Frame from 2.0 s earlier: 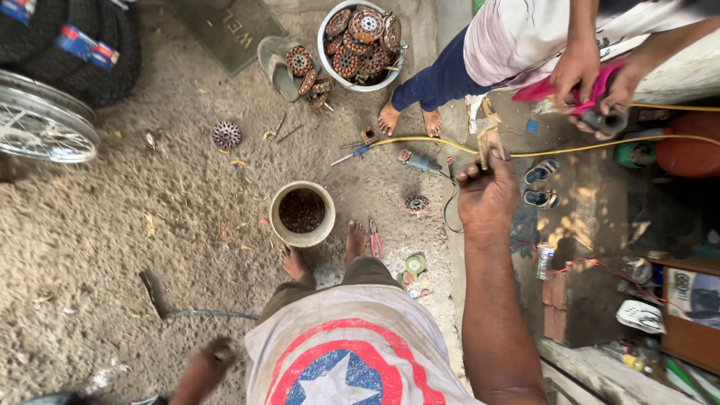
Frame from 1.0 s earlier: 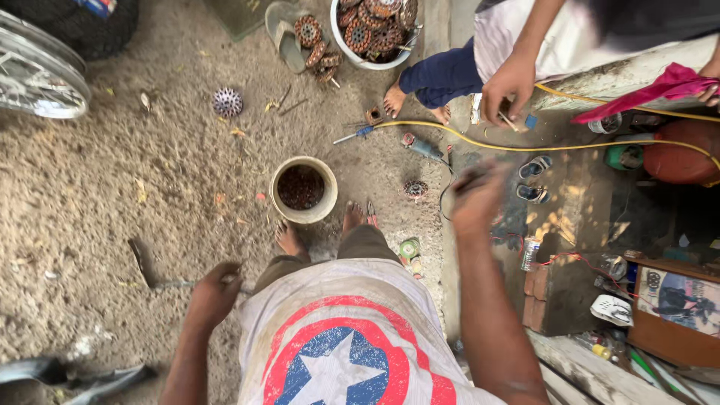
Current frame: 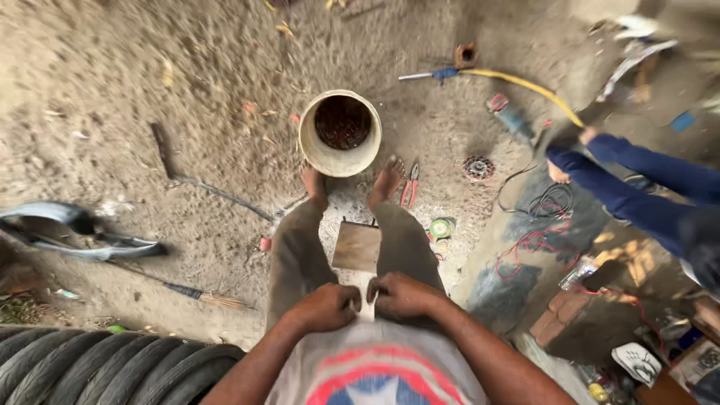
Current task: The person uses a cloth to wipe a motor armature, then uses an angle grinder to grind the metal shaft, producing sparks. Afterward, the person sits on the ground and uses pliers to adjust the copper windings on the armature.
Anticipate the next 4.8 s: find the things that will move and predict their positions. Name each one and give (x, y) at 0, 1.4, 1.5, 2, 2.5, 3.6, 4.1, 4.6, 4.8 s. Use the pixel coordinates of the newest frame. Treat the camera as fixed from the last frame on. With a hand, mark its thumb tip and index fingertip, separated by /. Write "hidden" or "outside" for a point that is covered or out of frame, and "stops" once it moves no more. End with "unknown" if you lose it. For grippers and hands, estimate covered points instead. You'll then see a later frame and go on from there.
left hand: (351, 308)/(354, 302) (377, 233)/(375, 229) (375, 234)/(372, 231) (377, 227)/(373, 223) (360, 197)/(359, 197) (365, 205)/(371, 213) (372, 207)/(376, 211) (383, 198)/(378, 193) (379, 195)/(376, 192)
right hand: (372, 298)/(371, 295) (339, 205)/(340, 207) (338, 206)/(340, 207) (348, 195)/(349, 197) (380, 164)/(378, 166) (374, 174)/(373, 176) (368, 178)/(368, 179) (392, 159)/(391, 162) (400, 159)/(399, 163)

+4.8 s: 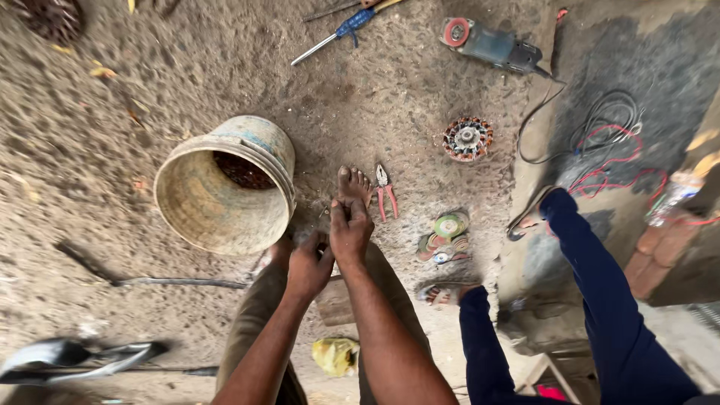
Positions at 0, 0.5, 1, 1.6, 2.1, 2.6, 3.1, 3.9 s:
left hand: (333, 245)/(329, 239) (378, 263)/(372, 256) (386, 219)/(375, 220) (326, 124)/(320, 134) (354, 97)/(353, 109) (307, 201)/(313, 206) (364, 200)/(369, 206) (657, 266)/(640, 259)
right hand: (333, 193)/(334, 197) (358, 211)/(357, 211) (370, 141)/(372, 144) outside (343, 74)/(346, 74) (573, 41)/(574, 42) (534, 69)/(534, 68) (452, 199)/(447, 191)

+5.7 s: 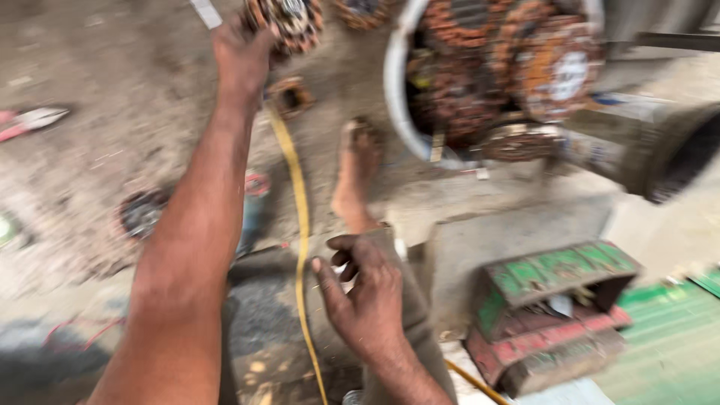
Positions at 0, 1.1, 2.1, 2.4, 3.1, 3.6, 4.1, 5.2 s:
blue-grey angle grinder: (252, 216) (252, 216) (243, 278) (261, 289) (198, 343) (183, 365) (121, 399) (132, 350)
copper-wound motor armature with shaft: (287, 20) (194, 170) stops
small worn red grinder disc: (257, 185) (257, 185) (250, 243) (235, 256) (200, 288) (175, 310) (100, 351) hidden
left hand: (287, 3)/outside (217, 206)/(210, 202) (240, 318)/(209, 294) (233, 338)/(216, 313) (157, 339)/(135, 316) (135, 354)/(133, 325) outside/(37, 369) (66, 342)/(72, 316)
right hand: (316, 262)/(332, 244) (219, 309)/(232, 299) (220, 297)/(239, 268) (228, 290)/(251, 274) (168, 330)/(178, 318) (161, 319)/(178, 306) (25, 380)/(49, 354) (31, 295)/(40, 282)

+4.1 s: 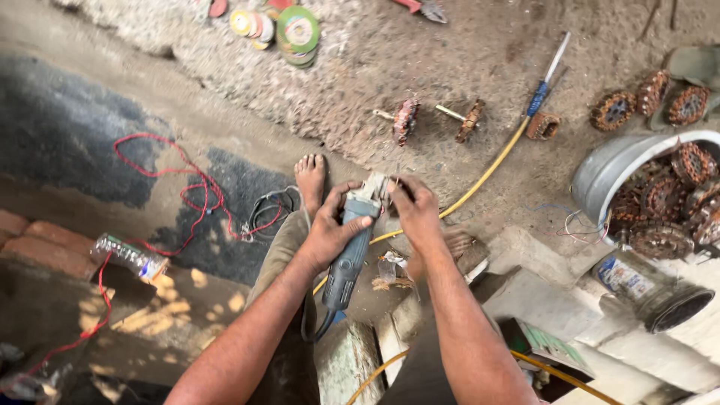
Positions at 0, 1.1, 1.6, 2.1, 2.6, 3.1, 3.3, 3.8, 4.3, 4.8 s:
blue-grey angle grinder: (353, 242) (301, 204) (244, 204) (260, 182) (268, 171) (272, 174) (271, 176) (269, 169) stops
flat metal grinder spanner: outside outside outside outside (312, 156) (310, 153) (306, 150) (330, 110) (331, 119) (331, 119)
small worn red grinder disc: (388, 194) hidden hidden hidden (296, 132) stops
left hand: (380, 214)/(366, 173) (312, 165)/(303, 148) (280, 145)/(278, 135) (277, 133)/(273, 115) (264, 141)/(269, 130) (278, 148)/(274, 134) (270, 140)/(278, 135) (267, 135)/(272, 127) (273, 140)/(271, 127) (273, 140)/(270, 127)
right hand: (383, 176)/(385, 169) (368, 116)/(374, 112) outside outside (302, 154)/(307, 141) (313, 149)/(310, 151) (305, 134)/(309, 146) (324, 86)/(337, 94) (297, 120)/(298, 110) (295, 133)/(294, 108)

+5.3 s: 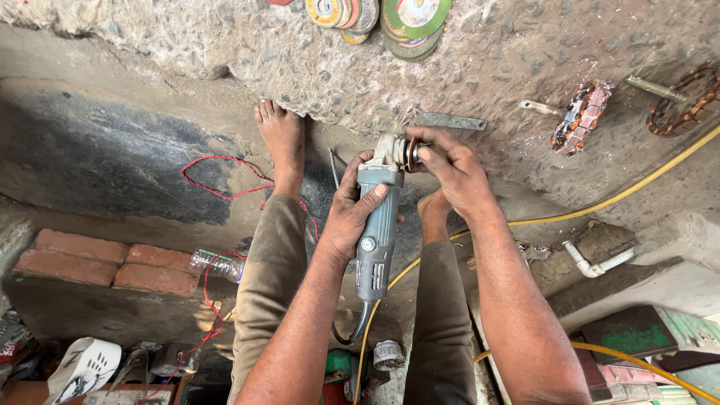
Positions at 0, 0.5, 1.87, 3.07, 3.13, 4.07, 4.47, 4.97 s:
blue-grey angle grinder: (379, 220) (373, 216) (358, 208) (374, 221) stops
small worn red grinder disc: (412, 154) (408, 148) (308, 32) stops
small green mesh cutting disc: hidden hidden outside (411, 149) stops
metal grinder lock nut: (420, 154) (415, 149) outside (479, 152) (464, 148) (419, 152) stops
left hand: (386, 187)/(372, 151) (380, 181)/(367, 145) (341, 167)/(341, 136) (366, 188)/(374, 143) (367, 187)/(374, 142) (366, 189)/(376, 145) stops
right hand: (409, 158)/(403, 124) (406, 154)/(394, 119) outside (478, 149)/(480, 140) (464, 150)/(467, 142) (415, 166)/(427, 160) stops

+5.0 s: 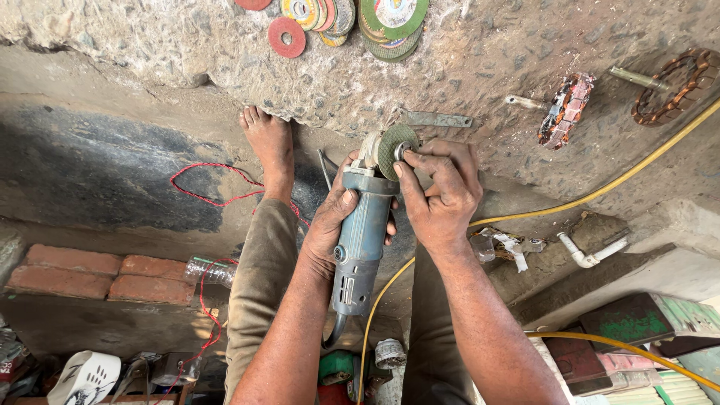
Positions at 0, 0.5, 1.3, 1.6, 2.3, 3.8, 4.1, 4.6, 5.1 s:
blue-grey angle grinder: (362, 225) (361, 225) (360, 227) (360, 227) (351, 226) (358, 208) (357, 208) (375, 222) (421, 298)
flat metal grinder spanner: (435, 119) (435, 119) (435, 119) (435, 119) (416, 121) (395, 165) (402, 156) (463, 70) (463, 70)
small green mesh cutting disc: (397, 152) (392, 152) (393, 153) (391, 153) (375, 147) (388, 145) (385, 138) (390, 157) (447, 277)
metal grinder lock nut: (403, 153) (400, 152) (399, 155) (397, 154) (378, 147) hidden hidden (394, 157) (449, 281)
left hand: (352, 192)/(365, 148) (348, 191)/(360, 148) (348, 193)/(361, 149) (348, 195)/(360, 150) (331, 190)/(345, 146) (376, 189)/(346, 145) (375, 187)/(333, 143) (385, 215)/(391, 186) (426, 303)/(434, 264)
right hand: (399, 165)/(409, 162) (400, 171)/(405, 159) (398, 176)/(401, 158) (414, 180)/(412, 180) (420, 113)/(432, 97) (388, 169)/(388, 163) (398, 163)/(401, 149) (417, 223)/(419, 200) (433, 318)/(391, 284)

